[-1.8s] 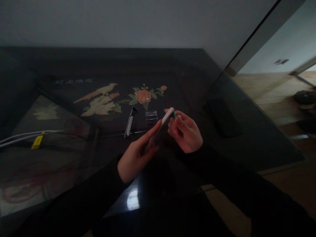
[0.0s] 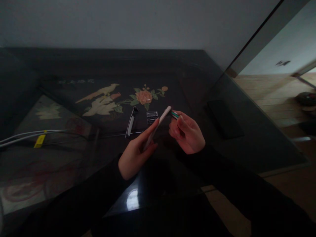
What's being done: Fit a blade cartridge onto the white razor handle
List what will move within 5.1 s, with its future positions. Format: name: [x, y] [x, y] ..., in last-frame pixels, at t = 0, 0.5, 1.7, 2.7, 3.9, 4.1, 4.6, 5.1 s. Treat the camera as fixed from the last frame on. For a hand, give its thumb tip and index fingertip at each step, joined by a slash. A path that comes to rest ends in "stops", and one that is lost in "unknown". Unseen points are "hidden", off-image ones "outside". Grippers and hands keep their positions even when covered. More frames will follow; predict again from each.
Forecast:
white toothbrush-like handle: [158, 124] [165, 127] [164, 127] [165, 127] [162, 125] [158, 123] [163, 125] [160, 124]
left hand: [156, 145]/[157, 121] [159, 151]/[162, 125] [159, 150]/[161, 125] [160, 151]/[163, 126] [157, 148]/[159, 123] [156, 145]/[157, 121] [159, 149]/[162, 124] [157, 146]/[158, 121]

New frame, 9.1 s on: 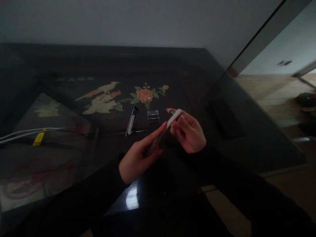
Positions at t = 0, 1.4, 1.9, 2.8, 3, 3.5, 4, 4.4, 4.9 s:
white toothbrush-like handle: [166, 126] [163, 123] [162, 123] [160, 121] [162, 123] [165, 125] [160, 122] [167, 126] [160, 122]
left hand: [161, 152]/[164, 124] [159, 147]/[161, 122] [158, 146]/[160, 121] [157, 144]/[159, 120] [158, 146]/[160, 121] [160, 149]/[163, 123] [157, 145]/[159, 120] [162, 152]/[165, 125] [157, 144]/[158, 119]

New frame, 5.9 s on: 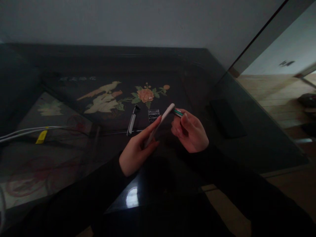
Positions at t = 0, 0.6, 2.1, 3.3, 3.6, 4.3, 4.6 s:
white toothbrush-like handle: [160, 120] [167, 125] [162, 121] [160, 120] [164, 122] [161, 120] [165, 123]
left hand: [158, 143]/[160, 118] [162, 149]/[164, 123] [158, 143]/[160, 118] [157, 142]/[159, 118] [159, 146]/[163, 121] [157, 142]/[160, 118] [160, 146]/[163, 121]

